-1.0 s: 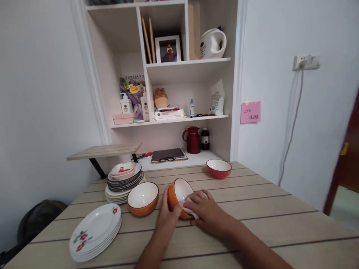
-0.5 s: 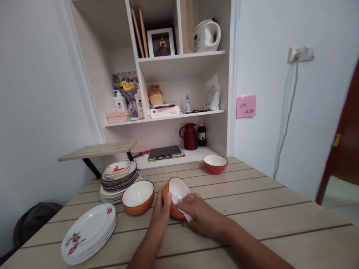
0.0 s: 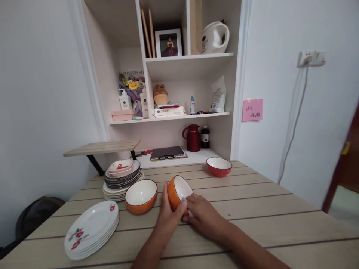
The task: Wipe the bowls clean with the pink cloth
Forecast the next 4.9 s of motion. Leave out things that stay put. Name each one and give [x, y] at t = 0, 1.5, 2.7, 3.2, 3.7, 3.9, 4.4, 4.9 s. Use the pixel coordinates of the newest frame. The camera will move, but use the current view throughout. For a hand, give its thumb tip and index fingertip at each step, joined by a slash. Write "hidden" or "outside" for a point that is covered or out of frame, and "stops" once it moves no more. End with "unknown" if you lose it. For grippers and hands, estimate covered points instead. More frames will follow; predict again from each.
orange bowl with white interior: [179, 194] [180, 192] [183, 198] [184, 199] [186, 199] [185, 198] [185, 197] [181, 194]
pink cloth: [189, 211] hidden [196, 203] [200, 212] [203, 215] [200, 216] [196, 215] [186, 203]
left hand: [182, 198]/[167, 184] [185, 202]/[168, 182] [177, 193]/[172, 184] [178, 195]/[174, 185] [180, 197]/[175, 185] [180, 197]/[174, 185] [180, 196]/[174, 184] [176, 193]/[169, 185]
right hand: [184, 219]/[182, 213] [184, 214]/[182, 213] [192, 202]/[191, 194] [193, 192]/[192, 183] [201, 202]/[200, 197] [198, 216]/[193, 205] [191, 234]/[183, 216] [190, 219]/[182, 216]

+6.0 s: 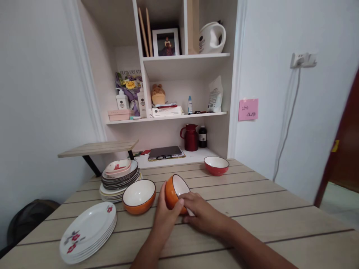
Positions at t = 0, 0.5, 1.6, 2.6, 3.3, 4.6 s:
pink cloth: [190, 211] [189, 211] [184, 200] [182, 201] [187, 206] [185, 208]
right hand: [185, 221]/[176, 212] [188, 214]/[178, 214] [192, 219]/[178, 208] [192, 215]/[178, 212] [183, 219]/[178, 208] [180, 216]/[176, 213]

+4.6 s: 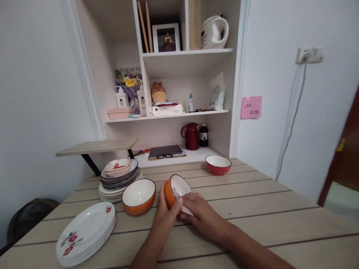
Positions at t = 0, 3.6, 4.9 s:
pink cloth: [186, 208] [177, 199] [181, 195]
left hand: [179, 196]/[165, 182] [169, 189]/[162, 180] [179, 198]/[168, 183]
right hand: [181, 216]/[177, 213] [184, 216]/[178, 218] [184, 229]/[177, 212]

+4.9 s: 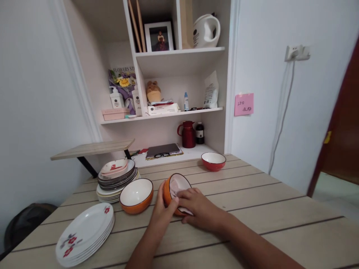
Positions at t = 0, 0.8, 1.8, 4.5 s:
orange bowl with white interior: [177, 193] [177, 195] [180, 198] [215, 156]
pink cloth: [178, 192] [177, 190] [215, 169] [194, 186]
right hand: [182, 224]/[175, 209] [183, 220]/[181, 209] [205, 170]/[209, 169] [220, 156]/[222, 157]

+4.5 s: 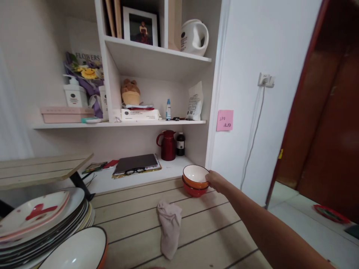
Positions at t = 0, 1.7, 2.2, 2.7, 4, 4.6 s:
orange bowl with white interior: [76, 254] [76, 254] [76, 254] [76, 254] outside [123, 245]
pink cloth: [169, 225] [169, 225] [169, 225] [156, 229] [102, 258] [102, 258]
right hand: [201, 177]/[203, 177] [221, 178]/[214, 185] [189, 202]/[187, 202] [158, 219]/[162, 216] [96, 221]/[102, 229] [147, 233]/[149, 222]

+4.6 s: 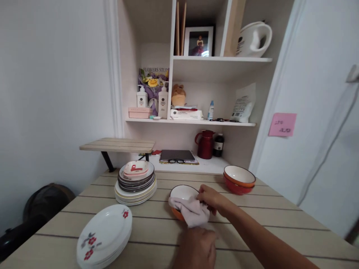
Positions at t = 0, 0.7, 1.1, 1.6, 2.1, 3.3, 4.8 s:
orange bowl with white interior: [184, 202] [192, 205] [191, 206] [199, 209] [200, 208] [208, 207] [199, 211]
pink cloth: [192, 211] [199, 216] [199, 215] [204, 214] [208, 224] [213, 228] [217, 239]
left hand: [209, 246]/[218, 245] [198, 228]/[203, 207] [194, 229]/[201, 227] [202, 231]/[214, 221] [201, 233]/[214, 221] [204, 223]/[208, 219] [207, 229]/[213, 223]
right hand: [197, 202]/[198, 195] [206, 201]/[208, 208] [205, 207]/[209, 205] [210, 204]/[210, 198] [216, 201]/[207, 192] [223, 199]/[213, 189] [212, 216]/[206, 193]

